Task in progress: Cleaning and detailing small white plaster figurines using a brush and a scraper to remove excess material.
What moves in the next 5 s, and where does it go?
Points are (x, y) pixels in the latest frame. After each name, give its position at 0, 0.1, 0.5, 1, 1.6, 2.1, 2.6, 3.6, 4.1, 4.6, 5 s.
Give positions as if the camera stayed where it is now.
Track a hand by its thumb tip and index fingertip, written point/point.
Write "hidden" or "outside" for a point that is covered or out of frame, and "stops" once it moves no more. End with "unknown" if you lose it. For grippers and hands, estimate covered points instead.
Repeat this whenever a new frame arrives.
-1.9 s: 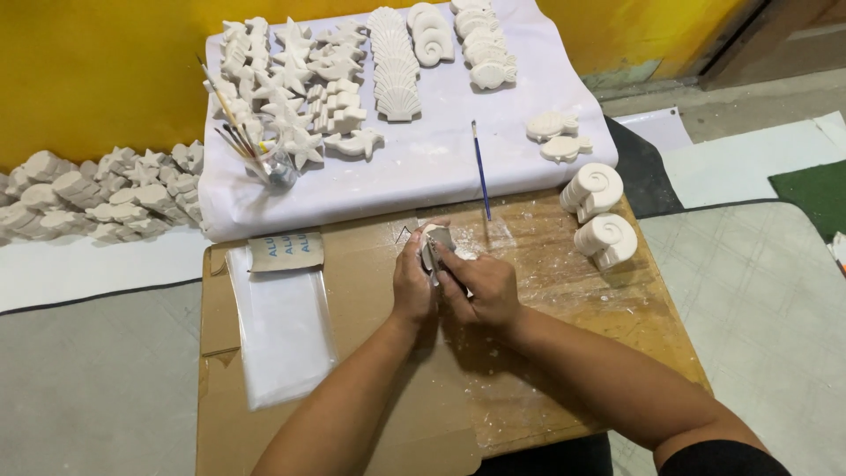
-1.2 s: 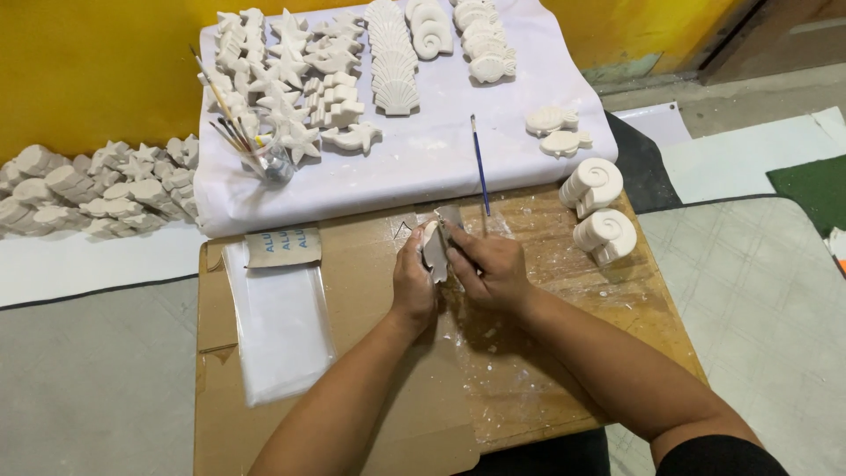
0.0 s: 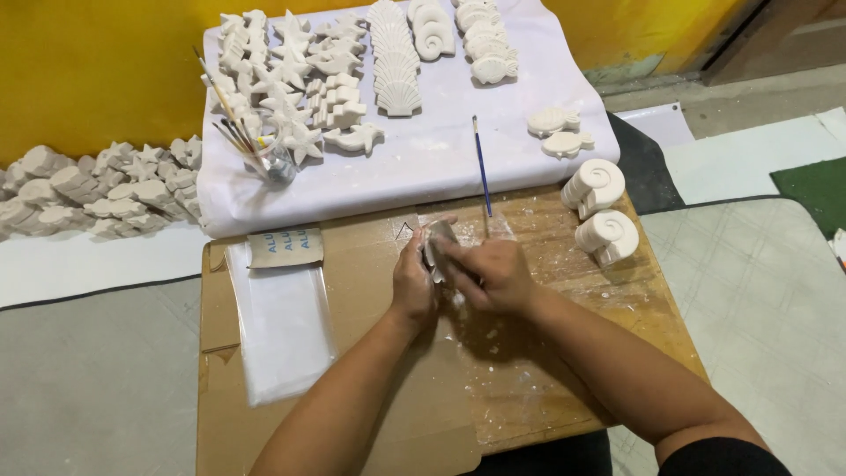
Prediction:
metal scraper with dark handle: (447, 251) (436, 260) (461, 231) (436, 259) (435, 261) (463, 238) (463, 238) (446, 250) (458, 240) (437, 265) (444, 255)
right hand: (451, 269)/(439, 243) (450, 279)/(433, 258) (463, 247)/(453, 224) (446, 281)/(430, 260) (449, 283)/(431, 262) (463, 254)/(454, 234) (462, 251)/(455, 229) (448, 272)/(439, 251) (458, 255)/(449, 235) (445, 285)/(430, 265) (451, 274)/(439, 253)

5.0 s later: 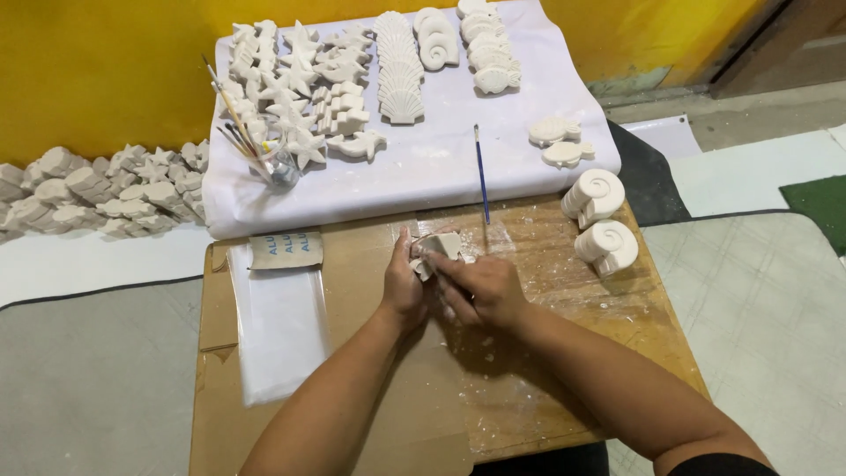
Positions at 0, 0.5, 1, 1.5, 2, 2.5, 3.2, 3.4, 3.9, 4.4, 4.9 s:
metal scraper with dark handle: (439, 262) (450, 256) (435, 272) (457, 242) (448, 254) (429, 274) (449, 256) (448, 256) (448, 255) (431, 273) (433, 271)
left hand: (405, 244)/(449, 247) (405, 234)/(447, 237) (404, 235)/(451, 233) (406, 230)/(445, 234) (405, 233)/(441, 235) (405, 234)/(445, 237) (417, 239)/(443, 237) (415, 235)/(440, 231) (415, 237)/(440, 233) (413, 236)/(447, 243) (417, 225)/(442, 253)
right hand: (446, 281)/(434, 260) (451, 276)/(442, 254) (442, 291)/(426, 269) (459, 261)/(448, 241) (446, 273)/(438, 251) (430, 294)/(416, 272) (446, 275)/(439, 252) (448, 273)/(440, 253) (450, 275)/(441, 253) (435, 297)/(420, 274) (437, 288)/(425, 268)

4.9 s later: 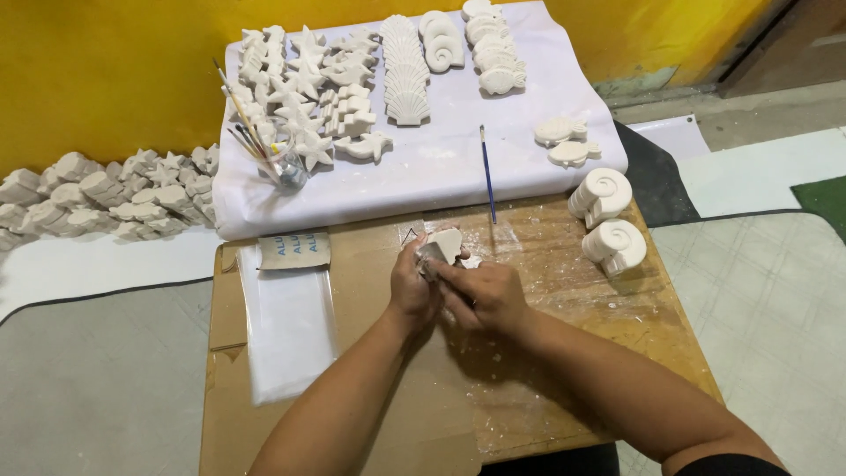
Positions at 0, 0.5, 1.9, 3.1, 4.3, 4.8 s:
metal scraper with dark handle: (440, 270) (459, 243) (434, 276) (435, 273) (431, 277) (449, 260)
left hand: (424, 225)/(449, 251) (426, 235)/(450, 237) stops
right hand: (444, 287)/(432, 267) (462, 262)/(454, 244) (447, 297)/(429, 277) (448, 291)/(428, 272) (444, 299)/(427, 278) (457, 274)/(444, 253)

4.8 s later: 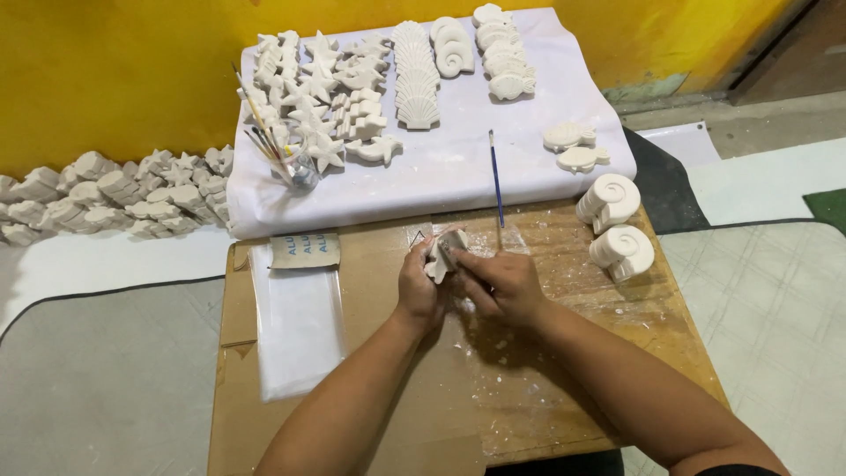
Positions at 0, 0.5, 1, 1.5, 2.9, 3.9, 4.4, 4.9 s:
white plaster fish figurine: (442, 255) (442, 254) (445, 256) (450, 247) (441, 232) (476, 247) (482, 251) (488, 254)
metal scraper with dark handle: (457, 262) (456, 261) (473, 249) (498, 230) (489, 243) (502, 256) (511, 258) (515, 262)
left hand: (429, 242)/(453, 237) (427, 245)/(453, 240) (435, 236)/(461, 239) (433, 236)/(458, 217) (464, 244)/(429, 206) (491, 271)/(463, 224) (489, 272)/(474, 232) (491, 274)/(479, 239)
right hand: (465, 276)/(452, 255) (462, 276)/(451, 255) (475, 263)/(468, 244) (492, 243)/(486, 224) (480, 261)/(496, 232) (494, 243)/(499, 228) (513, 222)/(498, 245) (498, 230)/(495, 232)

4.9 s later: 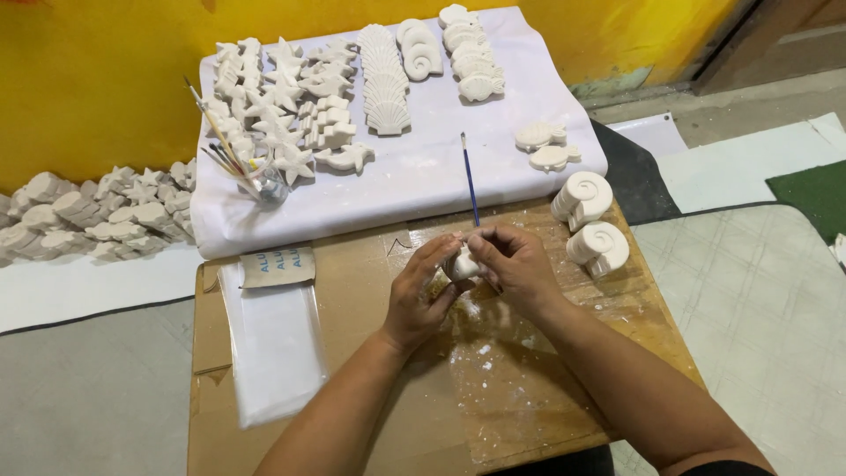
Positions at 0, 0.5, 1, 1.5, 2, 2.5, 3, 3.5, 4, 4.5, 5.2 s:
white plaster fish figurine: (464, 262) (436, 247) (441, 259) (438, 256) (402, 242) (404, 250) (410, 248) (416, 250) (420, 249) (425, 253) (428, 257)
metal scraper with dark handle: (489, 272) (466, 256) (475, 255) (478, 259) (459, 257) stops
blue paintbrush: (469, 181) (469, 181) (469, 181) (469, 181) (469, 181) (467, 160) (507, 264) (496, 276) (499, 280) (508, 270) (504, 265)
left hand: (468, 282)/(454, 248) (416, 249)/(423, 217) (417, 248)/(444, 231) (417, 248)/(443, 228) (371, 233)/(402, 214) (373, 232)/(409, 216) (385, 234)/(413, 218) (395, 236)/(419, 221) (400, 237)/(421, 220) (396, 239)/(425, 222) (405, 241)/(432, 228)
right hand: (473, 237)/(470, 239) (461, 245)/(460, 237) (455, 255)/(456, 236) (448, 258)/(453, 237) (475, 219)/(480, 215) (468, 168)/(481, 169) (502, 250)/(487, 261) (476, 265)/(457, 271) (475, 271)/(455, 273) (489, 257)/(464, 258) (488, 257)/(465, 258)

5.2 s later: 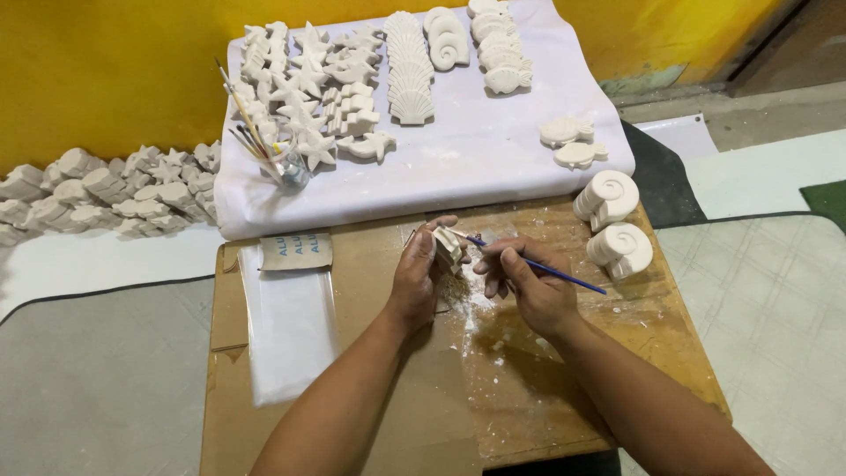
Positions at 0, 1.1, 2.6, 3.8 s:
white plaster fish figurine: (447, 249) (434, 241) (432, 240) (426, 237)
left hand: (425, 231)/(452, 219) (406, 224)/(440, 213) (402, 223)/(435, 213) (397, 223)/(429, 213)
right hand: (509, 251)/(486, 252) (507, 256)/(483, 270) (497, 255)/(476, 270) (510, 250)/(487, 272)

